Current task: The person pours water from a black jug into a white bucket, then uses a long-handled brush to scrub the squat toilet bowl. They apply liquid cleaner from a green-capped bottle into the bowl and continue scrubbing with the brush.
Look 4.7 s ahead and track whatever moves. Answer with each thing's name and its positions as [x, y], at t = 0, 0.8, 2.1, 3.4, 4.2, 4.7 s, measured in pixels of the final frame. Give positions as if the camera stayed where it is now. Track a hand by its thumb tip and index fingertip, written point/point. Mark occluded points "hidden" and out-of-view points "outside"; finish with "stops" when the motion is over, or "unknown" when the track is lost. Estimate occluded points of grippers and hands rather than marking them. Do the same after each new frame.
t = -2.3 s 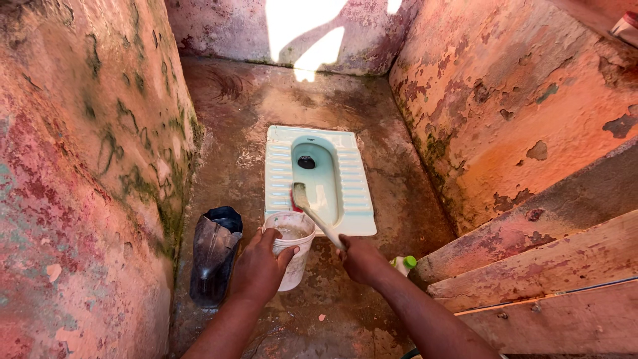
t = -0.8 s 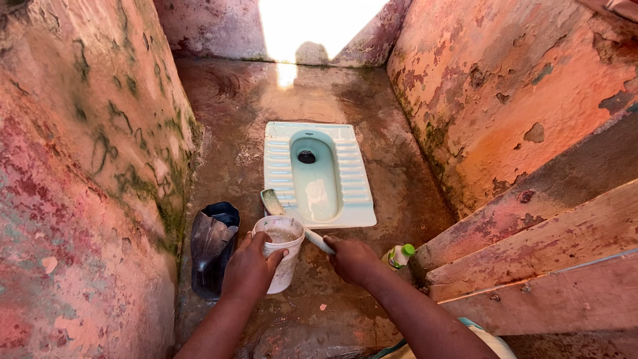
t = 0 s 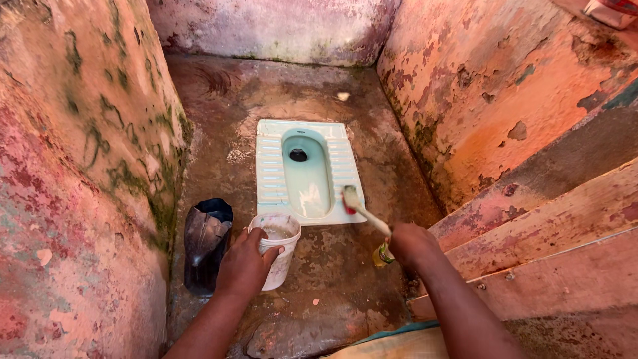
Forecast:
long-handled toilet brush: [370, 216] [373, 223] [363, 215] [302, 226] [309, 218] [331, 226]
left hand: [281, 249]/[264, 238] [278, 250]/[260, 240] [277, 249]/[260, 237] [275, 253]/[258, 240] [276, 255]/[258, 244] [276, 257]/[256, 251]
right hand: [388, 247]/[392, 244] [387, 250]/[389, 247] [379, 240]/[381, 240] [331, 258]/[321, 240] [335, 246]/[329, 228] [364, 249]/[358, 240]

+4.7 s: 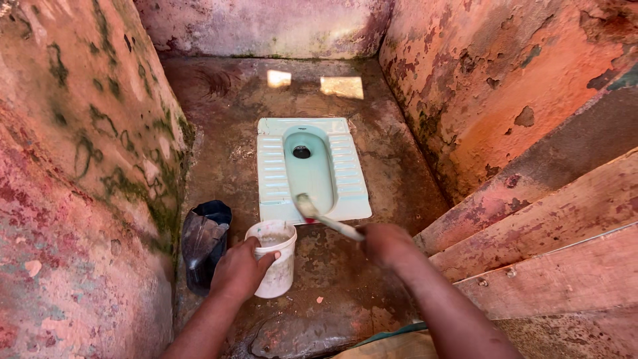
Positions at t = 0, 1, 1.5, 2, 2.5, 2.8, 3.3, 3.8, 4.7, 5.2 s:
long-handled toilet brush: [331, 222] [330, 225] [327, 228] [334, 228] [334, 228] [319, 236] [339, 216] [323, 231] [304, 230] [298, 228]
small white bucket: [272, 256] [272, 269] [270, 275] [273, 285] [273, 279] [261, 265] [253, 251] [254, 294] [256, 265] [254, 272]
left hand: [276, 255]/[257, 249] [278, 261]/[254, 259] [277, 264]/[251, 257] [282, 273]/[258, 259] [288, 266]/[266, 257] [304, 245]/[288, 237] [268, 247]/[239, 241] [280, 272]/[256, 264] [272, 261]/[252, 252] [270, 265]/[249, 254]
right hand: [365, 244]/[359, 236] [355, 249]/[352, 242] [355, 254]/[353, 251] [360, 251]/[361, 246] [358, 257]/[360, 251] [352, 260]/[342, 253] [353, 251]/[355, 243] [348, 259]/[344, 254] [330, 257]/[335, 253] [321, 249]/[320, 243]

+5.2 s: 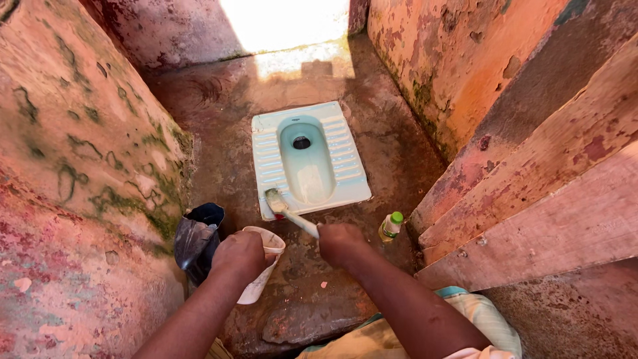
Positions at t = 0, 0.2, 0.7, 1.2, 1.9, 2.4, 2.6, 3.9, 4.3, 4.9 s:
long-handled toilet brush: [297, 219] [329, 209] [371, 194] [356, 196] [322, 216] [315, 214] [293, 223] [309, 202] [362, 199] [359, 208]
small white bucket: [259, 265] [253, 267] [265, 271] [263, 264] [243, 225] [273, 274] [273, 269] [269, 263] stops
left hand: [273, 258]/[253, 249] [269, 257]/[251, 248] [278, 263]/[261, 253] [280, 248]/[264, 237] [274, 219]/[261, 198] [281, 282]/[259, 263] [279, 281]/[257, 271] [278, 270]/[253, 254] stops
right hand: [321, 237]/[322, 231] [356, 227]/[360, 223] [384, 217]/[385, 213] [376, 224]/[376, 215] [351, 237]/[348, 232] [335, 238]/[336, 233] [318, 242]/[320, 238] [332, 225]/[333, 223] [390, 219]/[390, 212] [384, 232]/[387, 226]

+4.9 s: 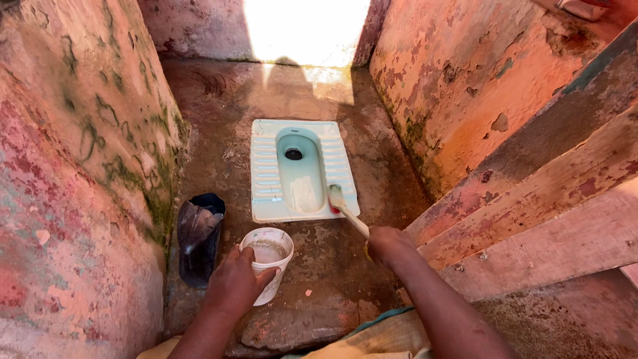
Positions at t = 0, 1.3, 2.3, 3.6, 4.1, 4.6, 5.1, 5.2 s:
long-handled toilet brush: [353, 218] [297, 225] [311, 214] [293, 217] [333, 213] [319, 210] [304, 195] [316, 192]
small white bucket: [266, 261] [264, 261] [264, 263] [263, 261] [265, 263] [265, 256] [266, 245] [266, 241]
left hand: [276, 269]/[250, 253] [273, 271]/[248, 252] [271, 274]/[250, 259] [271, 274]/[250, 259] [272, 274]/[249, 253] [273, 270]/[250, 255] [272, 256]/[249, 246] [274, 248]/[252, 234]
right hand: [374, 243]/[376, 239] [330, 248]/[326, 237] [324, 230]/[326, 231] [319, 234]/[319, 227] [349, 233]/[348, 228] [338, 228]/[338, 226] [320, 214]/[319, 208] [325, 211]/[324, 206]

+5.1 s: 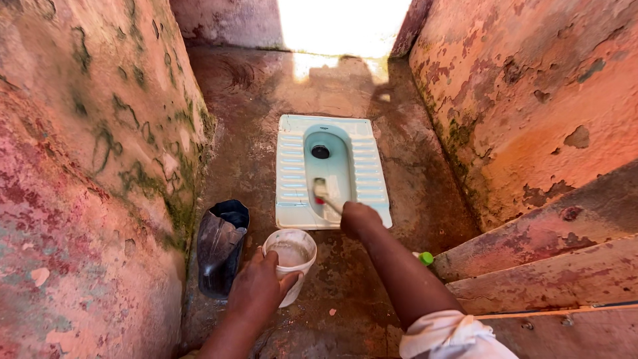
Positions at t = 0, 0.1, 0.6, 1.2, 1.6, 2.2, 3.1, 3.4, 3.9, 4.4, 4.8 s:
long-handled toilet brush: [333, 204] [346, 202] [344, 202] [348, 191] [349, 211] [338, 233] [339, 244] [353, 254] [355, 253] [344, 248] [341, 236]
small white bucket: [290, 262] [291, 258] [315, 251] [327, 246] [325, 245] [291, 274] [286, 269] [283, 303] [297, 272] [275, 216] [301, 239]
left hand: [297, 276]/[272, 260] [299, 267]/[276, 248] [327, 231]/[299, 231] [316, 209]/[292, 236] [321, 214]/[295, 231] [304, 270]/[276, 261] [292, 282]/[276, 274] [295, 288]/[269, 284] [327, 250]/[304, 229] [316, 229]/[306, 210] [305, 265]/[282, 239]
right hand: [349, 227]/[348, 220] [355, 224]/[353, 218] [359, 224]/[358, 218] [358, 216]/[357, 211] [369, 227]/[370, 222] [362, 264]/[361, 255] [368, 286]/[365, 260] [379, 293]/[374, 275] [377, 296]/[374, 284] [352, 311]/[359, 270] [358, 271]/[358, 265]

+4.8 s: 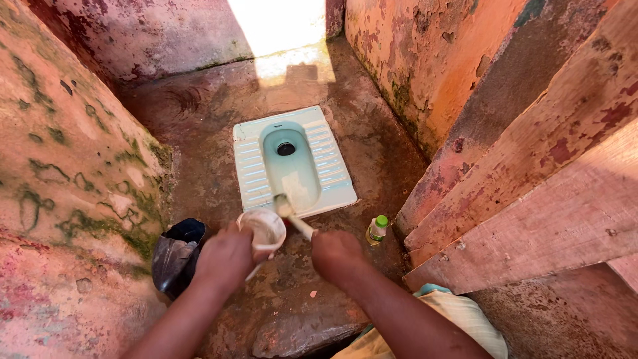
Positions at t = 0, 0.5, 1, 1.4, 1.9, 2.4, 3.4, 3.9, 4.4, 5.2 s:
long-handled toilet brush: [300, 224] [318, 212] [300, 215] [280, 218] [253, 239] [243, 244] [245, 243] [244, 243] [238, 251] [225, 250]
small white bucket: [260, 237] [246, 285] [240, 272] [243, 272] [252, 273] stops
green-capped cleaner bottle: [377, 230] [377, 230] [377, 230] [377, 230] [377, 230] [377, 230] [377, 230] [371, 234] [367, 239] [240, 295]
left hand: [270, 259]/[246, 241] [268, 296]/[240, 291] [263, 283]/[255, 285] [266, 283]/[260, 288] [276, 288]/[263, 294] [261, 292]/[259, 283] [257, 264]/[249, 260] [257, 261]/[235, 260] [252, 264]/[242, 257] [282, 296]/[262, 258]
right hand: [321, 252]/[324, 246] [332, 233]/[334, 230] [324, 235]/[325, 228] [302, 247]/[307, 229] [271, 275]/[277, 253] [249, 294]/[260, 257] [284, 262]/[290, 242] [385, 221]/[390, 212] [373, 224]/[383, 222] [274, 261]/[300, 255]

